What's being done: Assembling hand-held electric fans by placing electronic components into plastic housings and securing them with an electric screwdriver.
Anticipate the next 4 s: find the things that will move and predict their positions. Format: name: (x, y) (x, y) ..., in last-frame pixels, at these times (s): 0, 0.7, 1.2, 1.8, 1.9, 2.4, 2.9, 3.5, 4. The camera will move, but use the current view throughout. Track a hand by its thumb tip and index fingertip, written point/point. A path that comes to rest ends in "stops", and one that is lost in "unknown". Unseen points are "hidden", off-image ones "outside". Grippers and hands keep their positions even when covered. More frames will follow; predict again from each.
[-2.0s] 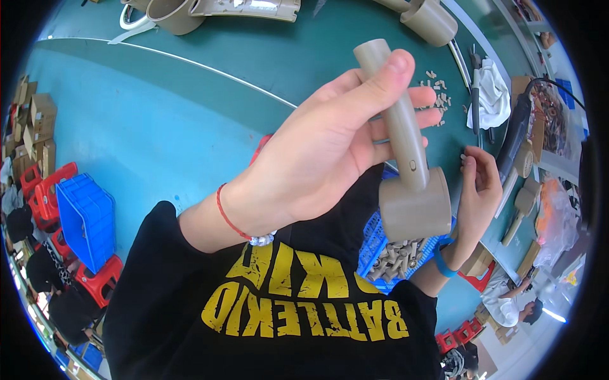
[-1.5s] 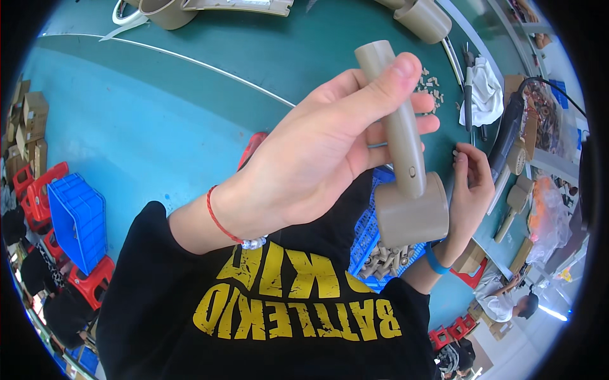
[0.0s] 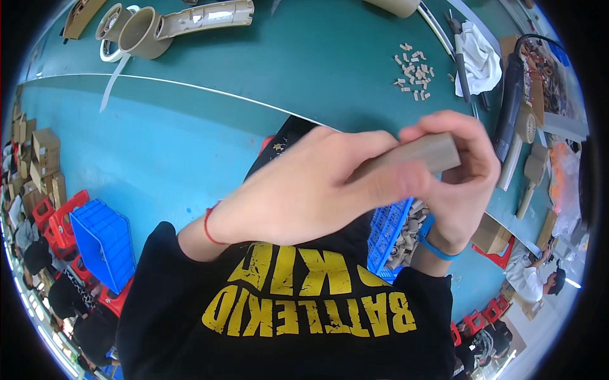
beige hand-held fan: (400, 161) (393, 165) (386, 157) (390, 172) (395, 174) (410, 187) (414, 136) (433, 147) (456, 173)
left hand: (418, 172)/(393, 179) (351, 183)/(377, 109) (345, 185)/(362, 95) (369, 182)/(376, 122) (379, 159)/(374, 129) (396, 181)/(396, 130) (402, 211)/(384, 93) (417, 195)/(424, 123) (427, 217)/(442, 146)
right hand: (395, 187)/(425, 112) (417, 249)/(496, 196) (417, 272)/(494, 169) (354, 195)/(372, 108) (360, 188)/(375, 106) (384, 176)/(390, 106) (401, 185)/(393, 83) (566, 137)/(555, 143) (567, 145)/(560, 164)

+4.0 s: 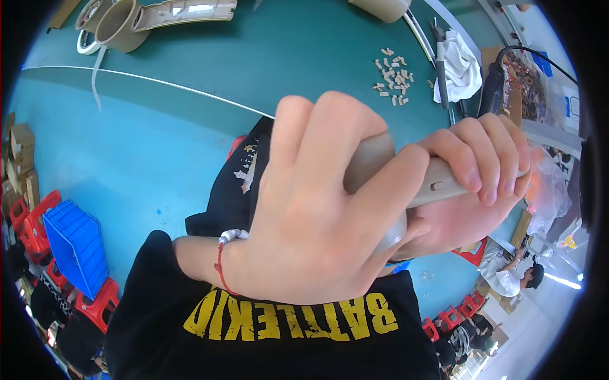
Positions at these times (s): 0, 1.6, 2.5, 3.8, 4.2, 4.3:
beige hand-held fan: (426, 182) (425, 193) (367, 125) (409, 140) (416, 115) (415, 110)
left hand: (399, 218)/(415, 160) (383, 213)/(397, 166) (370, 159)/(374, 115) (450, 178)/(442, 117) (458, 141)/(436, 103) (467, 124)/(430, 110)
right hand: (530, 162)/(522, 177) (514, 174)/(505, 185) (518, 161)/(471, 150) (381, 149)/(332, 98) (497, 154)/(455, 75) (490, 108)/(499, 105)

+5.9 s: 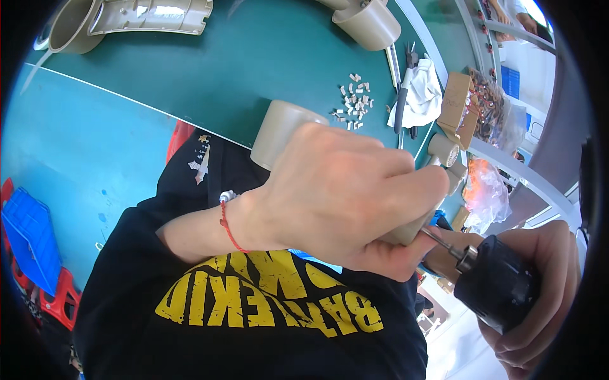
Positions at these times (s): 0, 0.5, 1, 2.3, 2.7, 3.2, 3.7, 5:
beige hand-held fan: (297, 131) (299, 135) (300, 134) (374, 137) (376, 153) (373, 154) (378, 128) (363, 109)
black electric screwdriver: (504, 285) (504, 285) (506, 294) (469, 135) (455, 118) (447, 112) (492, 174) (457, 186)
left hand: (420, 227)/(397, 196) (423, 231)/(402, 201) (422, 234)/(407, 204) (420, 15)/(437, 64) (422, 48)/(424, 92) (445, 90)/(426, 101) (390, 162)/(396, 122) (375, 126)/(385, 112)

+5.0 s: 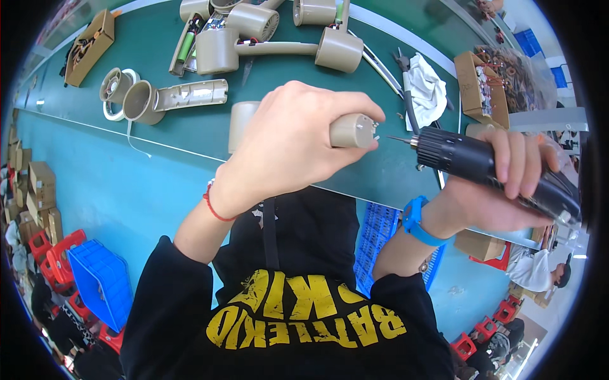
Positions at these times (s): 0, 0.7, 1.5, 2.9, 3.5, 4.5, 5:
beige hand-held fan: (343, 131) (352, 140) (355, 140) (365, 144) (355, 139) (332, 136) (328, 138)
black electric screwdriver: (485, 166) (484, 171) (489, 172) (491, 172) (482, 162) (470, 161) (466, 165)
left hand: (365, 143)/(364, 124) (370, 162)/(363, 137) (373, 162)/(365, 137) (377, 164)/(365, 140) (367, 149)/(369, 133) (350, 140)/(355, 129) (345, 141)/(351, 130)
right hand: (560, 225)/(555, 169) (561, 220)/(556, 183) (560, 220)/(557, 184) (560, 225)/(556, 183) (552, 211)/(545, 158) (553, 205)/(547, 168) (547, 215)/(539, 180)

